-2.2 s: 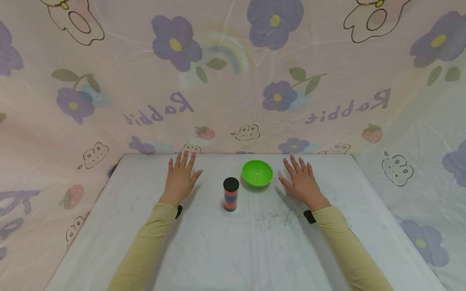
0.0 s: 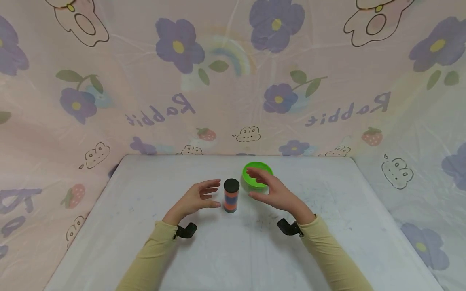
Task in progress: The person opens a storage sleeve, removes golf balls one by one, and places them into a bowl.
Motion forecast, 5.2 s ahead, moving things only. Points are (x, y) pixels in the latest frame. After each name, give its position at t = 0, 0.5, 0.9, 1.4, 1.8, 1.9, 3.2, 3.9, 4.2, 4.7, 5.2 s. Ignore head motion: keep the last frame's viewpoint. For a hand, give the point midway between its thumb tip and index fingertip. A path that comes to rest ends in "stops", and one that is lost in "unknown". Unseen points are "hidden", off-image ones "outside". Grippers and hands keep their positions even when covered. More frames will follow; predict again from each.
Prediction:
clear plastic storage sleeve: (231, 199) (231, 199) (231, 199) (232, 200) (235, 198) (236, 197) (240, 204) (241, 207) (240, 209) (238, 207) (237, 205)
black round cap: (232, 185) (232, 185) (232, 185) (235, 187) (242, 182) (243, 182) (255, 192) (257, 197) (259, 199) (266, 190) (278, 184)
orange golf ball: (232, 194) (232, 194) (231, 193) (232, 195) (237, 190) (239, 189) (247, 197) (249, 203) (250, 204) (248, 201) (246, 199)
blue golf ball: (231, 200) (231, 200) (230, 201) (232, 201) (235, 197) (236, 196) (239, 204) (240, 208) (239, 209) (238, 207) (237, 205)
left hand: (221, 194) (229, 197) (232, 197) (235, 197) (239, 195) (239, 195) (246, 204) (246, 208) (246, 210) (243, 207) (242, 206)
right hand: (250, 182) (238, 187) (233, 187) (234, 189) (241, 185) (242, 184) (254, 195) (257, 200) (260, 201) (267, 191) (279, 185)

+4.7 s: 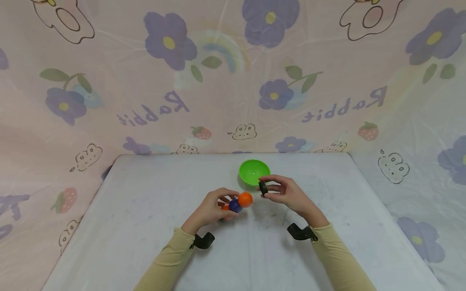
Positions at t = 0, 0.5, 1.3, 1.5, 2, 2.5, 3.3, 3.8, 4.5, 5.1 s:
clear plastic storage sleeve: (235, 206) (234, 205) (234, 204) (233, 205) (234, 203) (233, 203) (229, 196) (232, 192) stops
black round cap: (263, 188) (275, 182) (281, 189) (281, 190) (280, 192) (284, 191) stops
orange golf ball: (245, 200) (243, 198) (242, 197) (242, 197) (242, 196) (242, 196) (239, 190) (242, 188) stops
blue golf ball: (235, 206) (234, 204) (233, 204) (233, 205) (233, 203) (232, 203) (228, 196) (231, 192) stops
orange golf ball: (226, 209) (225, 208) (224, 208) (224, 208) (224, 207) (224, 208) (219, 199) (222, 195) (222, 193) (223, 190)
left hand: (240, 206) (239, 206) (238, 205) (238, 205) (239, 204) (238, 204) (234, 197) (237, 194) stops
right hand: (265, 189) (276, 183) (284, 189) (284, 191) (286, 190) (289, 191) (274, 187) (256, 187) (253, 188) (252, 187)

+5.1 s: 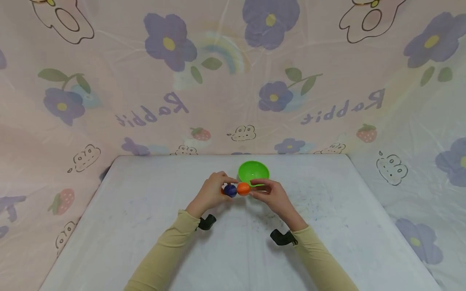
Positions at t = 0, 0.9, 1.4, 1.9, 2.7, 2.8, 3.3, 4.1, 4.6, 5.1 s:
orange golf ball: (243, 189) (245, 188) (245, 189) (245, 189) (246, 190) (246, 190) (244, 190) (243, 189) (250, 186) (256, 187)
blue golf ball: (230, 191) (231, 188) (232, 188) (233, 188) (234, 187) (235, 187) (233, 188) (232, 187) (237, 184) (243, 187)
orange golf ball: (222, 192) hidden hidden hidden hidden hidden hidden hidden (228, 181) (230, 185)

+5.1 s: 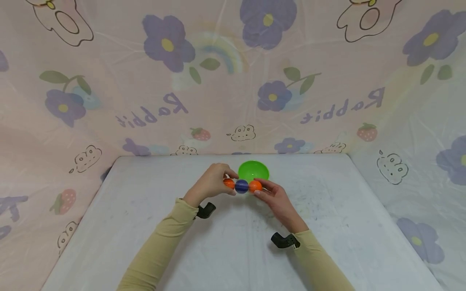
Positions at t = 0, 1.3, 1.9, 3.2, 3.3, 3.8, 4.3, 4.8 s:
clear plastic storage sleeve: (234, 186) (227, 189) (222, 189) (220, 190) (220, 190) (224, 188) (227, 190) (231, 196)
orange golf ball: (256, 187) (257, 181) (253, 175) (249, 181) stops
blue golf ball: (242, 187) (227, 189) (222, 189) (220, 189) (220, 189) (223, 188) (225, 190) (231, 196)
orange golf ball: (229, 184) (216, 192) (211, 193) (209, 194) (209, 194) (212, 192) (214, 192) (219, 197)
left hand: (239, 188) (232, 190) (225, 190) (223, 190) (223, 190) (227, 190) (229, 192) (235, 197)
right hand: (257, 186) (259, 180) (254, 176) (253, 175) (254, 174) (255, 177) (252, 187) (251, 191)

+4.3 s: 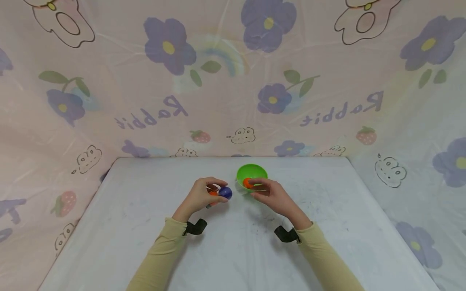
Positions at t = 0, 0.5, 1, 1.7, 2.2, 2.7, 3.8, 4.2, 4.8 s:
blue golf ball: (225, 193) (231, 199) (231, 201) (230, 196) (237, 195) (251, 194) (255, 193) (256, 194) (259, 183)
orange golf ball: (214, 195) (219, 200) (219, 201) (220, 194) (224, 193) (237, 195) (240, 196) (226, 202) (216, 201)
left hand: (229, 194) (235, 200) (235, 202) (235, 199) (235, 197) (237, 197) (237, 198) (236, 202) (231, 198)
right hand: (252, 190) (251, 194) (251, 196) (251, 197) (252, 196) (253, 195) (257, 194) (258, 194) (262, 185)

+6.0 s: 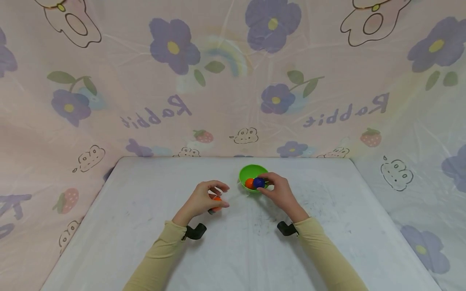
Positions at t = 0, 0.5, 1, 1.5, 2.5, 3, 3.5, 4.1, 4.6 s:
clear plastic storage sleeve: (224, 196) (224, 195) (225, 196) (226, 196) (229, 199) stops
blue golf ball: (259, 183) (256, 185) (249, 182) stops
orange golf ball: (216, 202) (216, 202) (217, 202) (218, 202) (221, 203) (221, 202) (222, 199) (235, 200) (251, 202)
right hand: (260, 184) (260, 185) (261, 185) (262, 185) (257, 192) (257, 198) (256, 202) stops

